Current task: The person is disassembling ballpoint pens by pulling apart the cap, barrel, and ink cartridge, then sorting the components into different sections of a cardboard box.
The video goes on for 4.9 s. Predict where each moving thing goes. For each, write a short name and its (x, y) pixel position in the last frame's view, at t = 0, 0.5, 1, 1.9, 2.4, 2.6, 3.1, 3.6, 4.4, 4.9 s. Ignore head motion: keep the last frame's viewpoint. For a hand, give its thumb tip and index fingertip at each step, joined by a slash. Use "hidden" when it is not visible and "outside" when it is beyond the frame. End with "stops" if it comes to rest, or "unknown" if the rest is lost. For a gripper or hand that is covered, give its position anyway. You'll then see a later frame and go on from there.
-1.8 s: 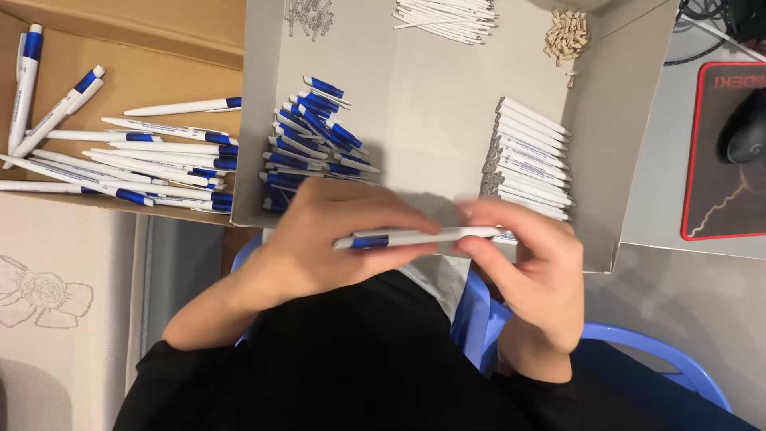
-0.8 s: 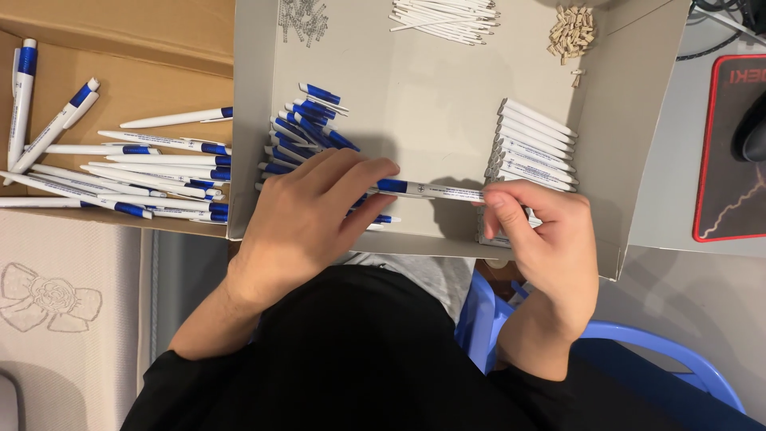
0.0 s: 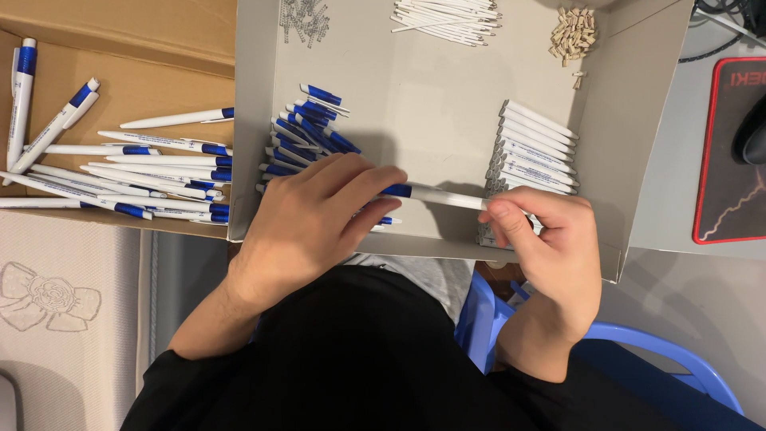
white pen barrel: (467, 201) (466, 208) (465, 206) (462, 205) (455, 195) stops
blue pen cap with white clip: (395, 190) (398, 201) (400, 199) (395, 200) (381, 179) (382, 182) (384, 183) stops
left hand: (394, 198)/(396, 178) (396, 209)/(395, 197) (388, 194)/(404, 183) (400, 213)/(397, 208) (389, 185)/(391, 165) (388, 187)/(389, 168) (386, 188)/(390, 169) (386, 187)/(387, 170) stops
right hand: (495, 197)/(487, 228) (495, 206)/(490, 222) (493, 204)/(482, 223) (491, 206)/(483, 202) (499, 193)/(489, 209) (499, 186)/(491, 198) (510, 184)/(496, 209) (495, 197)/(489, 185) (486, 198)/(494, 194) (481, 203)/(488, 182)

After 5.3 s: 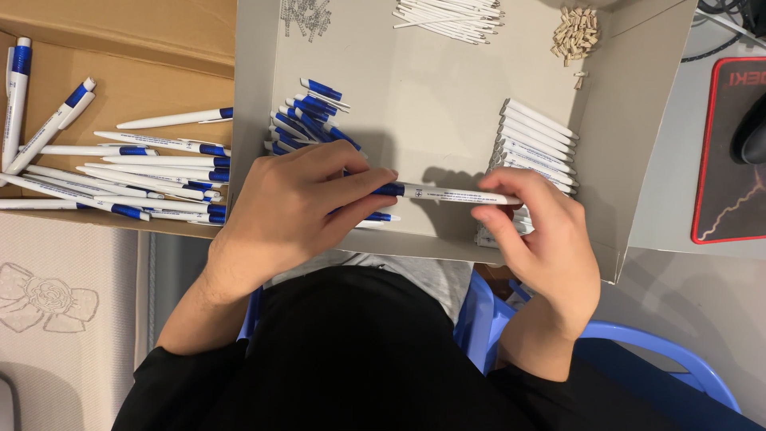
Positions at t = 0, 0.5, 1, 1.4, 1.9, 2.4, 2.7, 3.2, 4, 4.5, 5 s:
white pen barrel: (461, 195) (460, 200) (461, 202) (470, 200) (482, 190) (485, 186) (477, 197) (470, 213) (537, 204) (546, 180) (531, 181)
blue pen cap with white clip: (389, 189) (390, 192) (393, 193) (393, 191) (385, 182) (371, 174) (372, 195) (394, 230) (308, 217) (273, 205) (271, 205)
thin white ink refill: hidden hidden hidden hidden hidden hidden (416, 195) (411, 213) (392, 197) (368, 180) (369, 181)
small beige plastic plunger: hidden hidden hidden hidden (418, 184) (406, 203) stops
left hand: (390, 192)/(385, 179) (391, 194)/(389, 179) (392, 196)/(390, 183) (392, 196)/(387, 183) (384, 189)/(385, 171) (375, 183)/(372, 160) (362, 193)/(376, 180) (378, 213)/(399, 216) (301, 199)/(306, 203) (279, 188)/(265, 186) (275, 191)/(261, 186)
right hand: (479, 207)/(486, 188) (481, 206)/(466, 194) (478, 205)/(472, 205) (476, 202)/(478, 197) (492, 191)/(494, 189) (494, 191)/(499, 189) (487, 198)/(487, 196) (482, 211)/(484, 205) (555, 203)/(564, 196) (571, 193)/(571, 183) (566, 177)/(575, 198)

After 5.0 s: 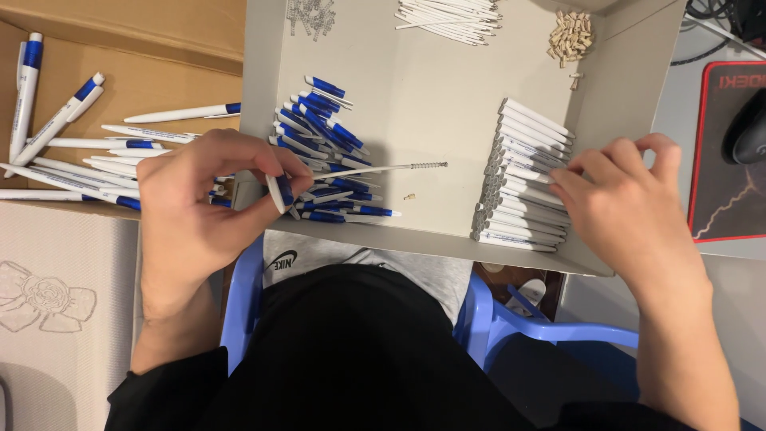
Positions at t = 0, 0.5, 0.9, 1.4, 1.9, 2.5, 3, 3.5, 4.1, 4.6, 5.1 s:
blue pen cap with white clip: (279, 192) (295, 196) (303, 205) (241, 181) (261, 194) (299, 184) (325, 184) (327, 185) (379, 184) (379, 174) (399, 182)
thin white ink refill: (373, 170) (385, 176) (387, 189) (340, 158) (348, 171) (376, 170) (445, 13) hidden hidden hidden hidden
small metal spring: (429, 165) (442, 175) (442, 195) hidden hidden hidden hidden hidden hidden hidden hidden
left hand: (283, 179)/(270, 173) (310, 179)/(292, 175) (329, 188)/(302, 189) (272, 169)/(237, 165) (273, 180)/(262, 179) (303, 179)/(302, 171) (337, 191)/(326, 175) (337, 187)/(330, 176) (383, 189)/(379, 180) (377, 187)/(375, 171) (381, 184)/(386, 168)
right hand: (563, 173)/(572, 193) (531, 187)/(534, 179) (464, 196)/(461, 198) (427, 71)/(433, 83) unknown

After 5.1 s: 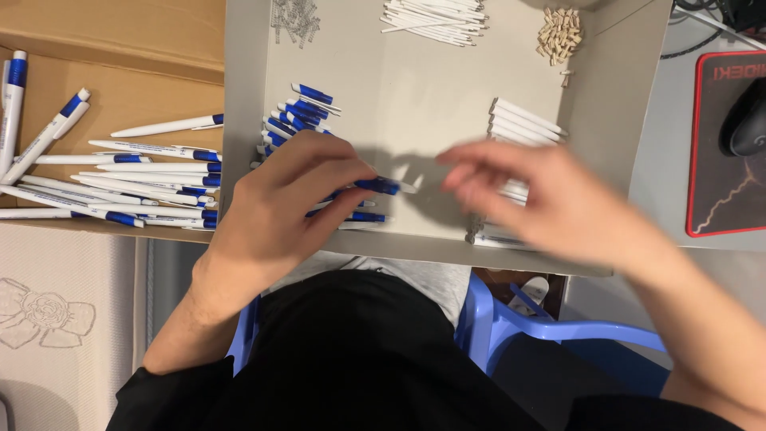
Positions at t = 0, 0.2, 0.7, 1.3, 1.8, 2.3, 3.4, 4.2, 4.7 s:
blue pen cap with white clip: (383, 186) (405, 201) (407, 204) (391, 199) (385, 183) (383, 186) (355, 191) (312, 167) hidden
left hand: (364, 188)/(368, 172) (374, 200)/(390, 184) (399, 229)/(395, 191) (378, 196)/(368, 193) (375, 186)/(358, 168) (365, 190)/(348, 178) (337, 192)/(323, 170) (291, 164)/(293, 161) (107, 142)/(100, 127)
right hand: (464, 193)/(438, 164) (450, 226)/(417, 191) (432, 211)/(407, 199) (409, 215)/(382, 205) (406, 205)/(384, 189) (408, 210)/(384, 181) (401, 205)/(370, 197) (317, 184)/(297, 170) (330, 181)/(314, 170)

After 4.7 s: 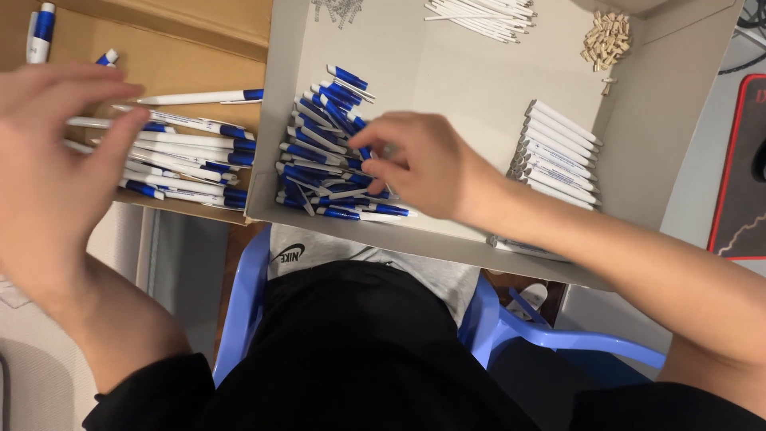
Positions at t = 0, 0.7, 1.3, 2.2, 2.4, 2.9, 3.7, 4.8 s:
white pen barrel: (191, 98) (195, 99) (209, 80) (513, 184) (515, 186) (508, 193) (507, 203) (508, 195)
blue pen cap with white clip: (253, 95) (251, 94) (284, 60) (429, 175) (432, 176) (433, 180) (437, 199) (432, 189)
left hand: (142, 105)/(137, 89) (198, 111)/(205, 87) (185, 78)/(185, 52) (429, 188)/(432, 170) (433, 181)/(437, 161) (436, 188)/(439, 168) (437, 199)/(449, 185) (440, 188)/(445, 172)
right hand: (368, 167)/(351, 155) (368, 173)/(334, 147) (528, 199)/(510, 182) (538, 196)/(538, 178) (541, 187)/(534, 189) (549, 190)/(535, 233) (550, 194)/(543, 237) (556, 196)/(530, 214)

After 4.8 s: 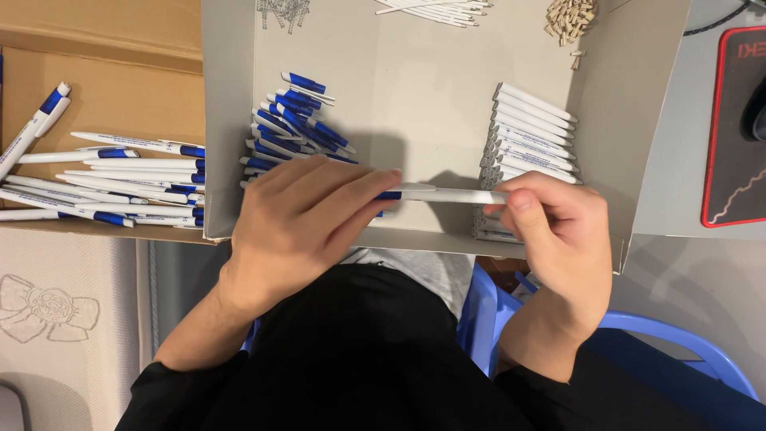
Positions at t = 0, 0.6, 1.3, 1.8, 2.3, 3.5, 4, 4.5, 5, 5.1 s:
white pen barrel: (462, 195) (465, 192) (463, 192) (458, 196) (458, 198) (460, 202) (466, 196) (473, 189) (484, 183) (485, 182)
blue pen cap with white clip: (388, 195) (386, 193) (386, 192) (387, 193) (389, 195) (394, 198) (392, 201) (387, 186) (367, 197) (358, 203)
left hand: (390, 195)/(392, 179) (388, 189)/(386, 180) (388, 187)/(383, 179) (388, 186)/(387, 183) (391, 192)/(388, 183) (391, 193)/(391, 184) (396, 199)/(384, 191) (384, 186)/(384, 170) (357, 197)/(346, 187) (345, 205)/(342, 194)
right hand: (515, 189)/(496, 209) (510, 186)/(487, 184) (490, 197)/(500, 194) (499, 188)/(499, 217) (501, 187)/(490, 231) (485, 198)/(475, 211) (478, 192)/(472, 196) (484, 191)/(471, 175) (497, 185)/(484, 179) (495, 185)/(486, 177)

